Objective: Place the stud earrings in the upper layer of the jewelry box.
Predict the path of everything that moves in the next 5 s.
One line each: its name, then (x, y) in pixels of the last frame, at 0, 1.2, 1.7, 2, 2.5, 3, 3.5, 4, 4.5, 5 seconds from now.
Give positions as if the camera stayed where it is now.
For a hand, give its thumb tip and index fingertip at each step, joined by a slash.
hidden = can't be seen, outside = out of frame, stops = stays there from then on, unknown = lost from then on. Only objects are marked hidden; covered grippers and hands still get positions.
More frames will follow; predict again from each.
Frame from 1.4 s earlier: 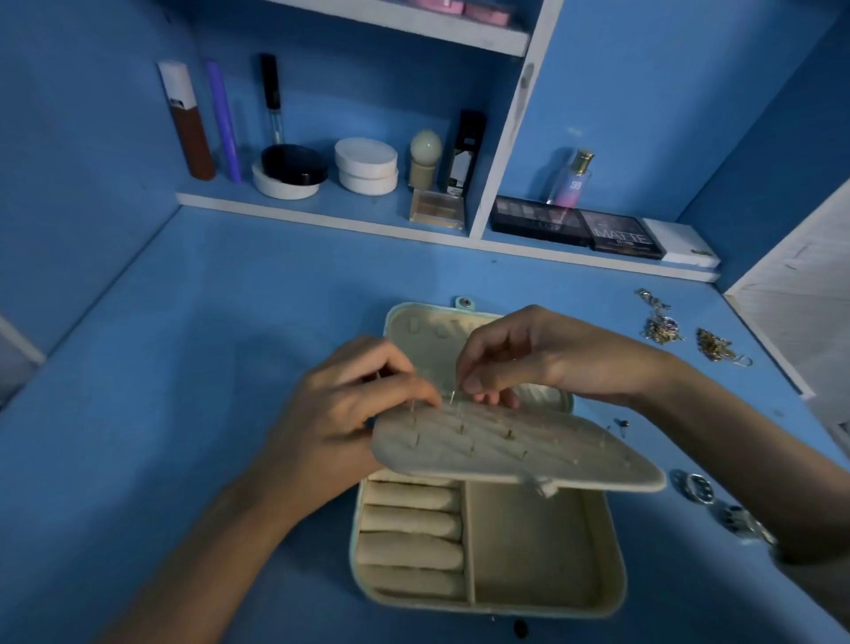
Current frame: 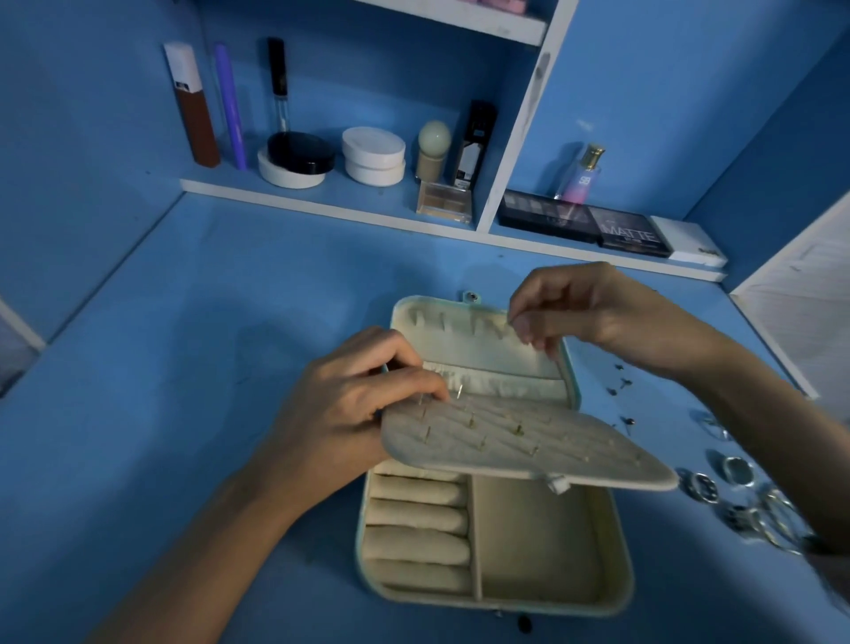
cream earring holder panel: (521, 442) (507, 432) (507, 433) (506, 432) (505, 431) (505, 430) (504, 431) (507, 431) (513, 435) (519, 438)
tiny earring back: hidden hidden hidden hidden hidden hidden (595, 354) (592, 348) (504, 357) (479, 355)
left hand: (423, 401)/(438, 391) (428, 401)/(438, 391) (433, 405)/(439, 391) (430, 404)/(436, 393) (432, 406)/(436, 391) (436, 404)/(436, 391) (433, 405)/(436, 391) (438, 400)/(438, 388) stops
right hand: (518, 330)/(514, 333) (623, 370)/(620, 367) (626, 363)/(617, 352) (627, 364)/(623, 361) (621, 365)/(614, 358) (619, 362)/(619, 359) (612, 344)/(606, 339) (589, 341)/(589, 341) (504, 361)/(506, 364) (483, 358)/(483, 360)

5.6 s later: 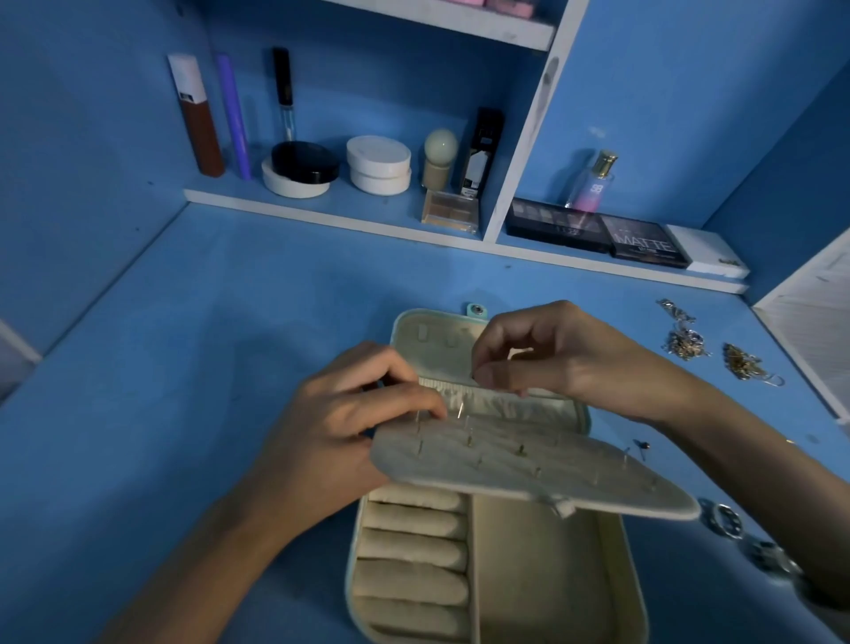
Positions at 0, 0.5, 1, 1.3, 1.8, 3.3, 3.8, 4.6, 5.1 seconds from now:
cream earring holder panel: (525, 466) (527, 464) (527, 473) (520, 485) (532, 419) (512, 357) stops
small silver stud earring: hidden hidden hidden hidden hidden (620, 438) (593, 404) (498, 405) (497, 403)
tiny earring back: (475, 378) (464, 404) (459, 415) (452, 420) hidden hidden hidden hidden hidden
left hand: (442, 417)/(439, 407) (438, 415)/(439, 407) (439, 416)/(436, 409) (443, 419)/(439, 409) (455, 423)/(446, 365) (436, 385)/(436, 325) (437, 385)/(434, 323) (432, 375)/(430, 323) (430, 377)/(429, 320)
right hand: (476, 379)/(477, 382) (466, 403)/(463, 414) (458, 417)/(454, 427) (442, 421)/(454, 425) (591, 359)/(579, 367) (611, 449)/(622, 444) (598, 408)/(599, 409) (505, 406)/(502, 404) (504, 400)/(502, 399)

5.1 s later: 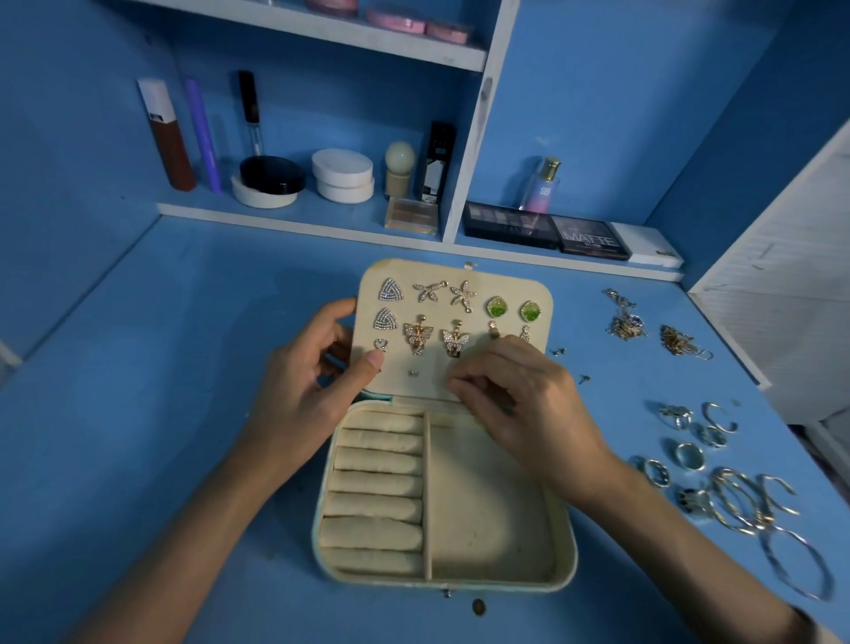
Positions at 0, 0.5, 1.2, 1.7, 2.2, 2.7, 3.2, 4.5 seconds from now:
cream earring holder panel: (450, 332) (452, 334) (453, 332) (453, 333) (453, 333) (457, 332) (458, 334) (457, 456)
tiny earring back: hidden hidden hidden hidden (576, 366) (541, 256) (494, 275) (486, 373)
left hand: (383, 354)/(382, 307) (385, 356)/(386, 308) (384, 357)/(383, 308) (383, 359)/(385, 307) (385, 359)/(387, 309) (387, 357)/(391, 306) (441, 431)/(455, 383) (375, 404)/(438, 370)
right hand: (455, 377)/(454, 376) (525, 343)/(525, 343) (573, 392)/(573, 387) (574, 383)/(573, 382) (576, 370)/(560, 356) (534, 264)/(527, 214) (482, 281)/(462, 236) (481, 378)/(444, 317)

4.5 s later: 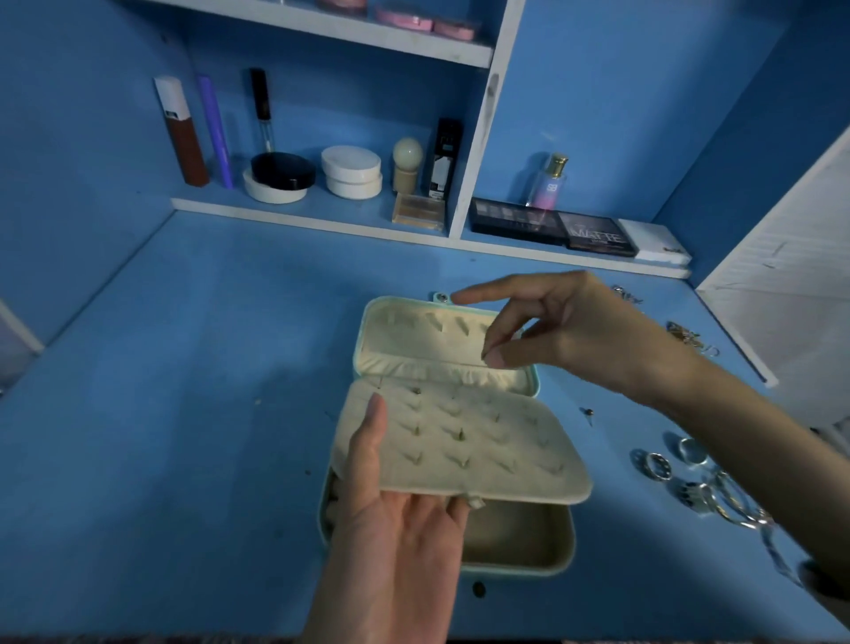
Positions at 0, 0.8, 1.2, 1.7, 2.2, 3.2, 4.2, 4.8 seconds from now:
cream earring holder panel: (458, 441) (454, 443) (454, 442) (452, 447) (460, 416) (457, 326) stops
small dark stud earring: (587, 413) (587, 413) (587, 413) (587, 413) (587, 413) (587, 413) (557, 383) (490, 377)
tiny earring back: (485, 357) (447, 391) (445, 395) (444, 401) (449, 387) hidden hidden hidden
left hand: (379, 389)/(441, 359) (370, 389)/(433, 352) (367, 392)/(428, 353) (371, 394)/(438, 356) (390, 411)/(432, 356) (353, 308)/(372, 289) (365, 323)/(377, 294) (367, 322)/(376, 293)
right hand: (483, 368)/(447, 308) (454, 391)/(399, 332) (450, 391)/(388, 312) (443, 384)/(393, 307) (585, 400)/(545, 391) (552, 348)/(534, 316) (560, 387)/(558, 384) (500, 380)/(500, 387)

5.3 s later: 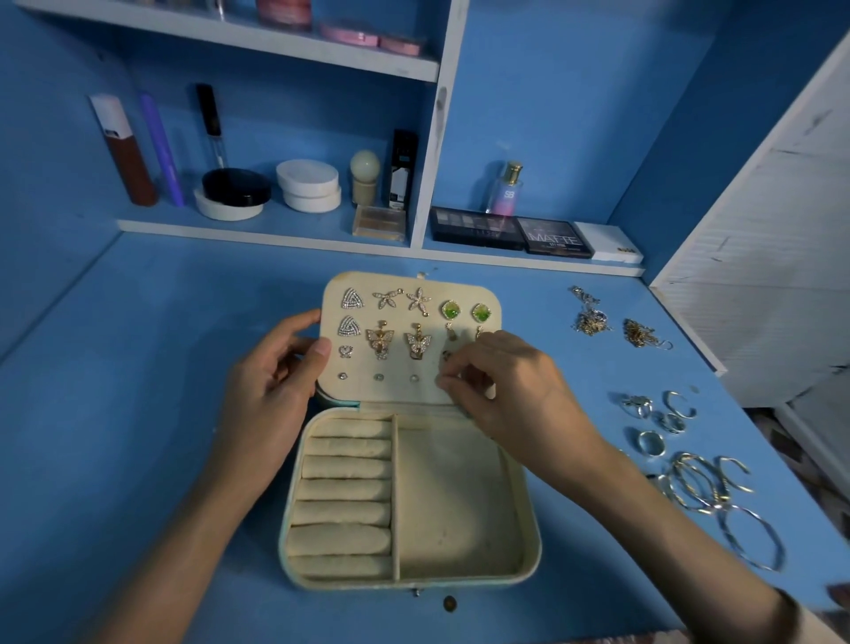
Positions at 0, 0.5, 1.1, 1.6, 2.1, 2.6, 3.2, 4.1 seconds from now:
cream earring holder panel: (412, 340) (411, 340) (411, 339) (411, 339) (415, 339) (424, 348) (433, 407) (421, 425)
tiny earring back: (518, 350) (518, 350) (523, 349) hidden hidden hidden hidden (453, 385)
left hand: (327, 340)/(334, 310) (326, 341)/(336, 311) (327, 339)/(337, 311) (323, 340)/(333, 307) (521, 484)/(523, 404) (450, 431)/(468, 398) (491, 486)/(455, 393) (502, 511)/(473, 421)
right hand: (442, 379)/(448, 378) (545, 340)/(538, 339) (528, 352)/(520, 348) (485, 260)/(481, 265) (471, 272)/(473, 277) (501, 285)/(501, 290) (513, 332)/(507, 335) (460, 387)/(454, 393)

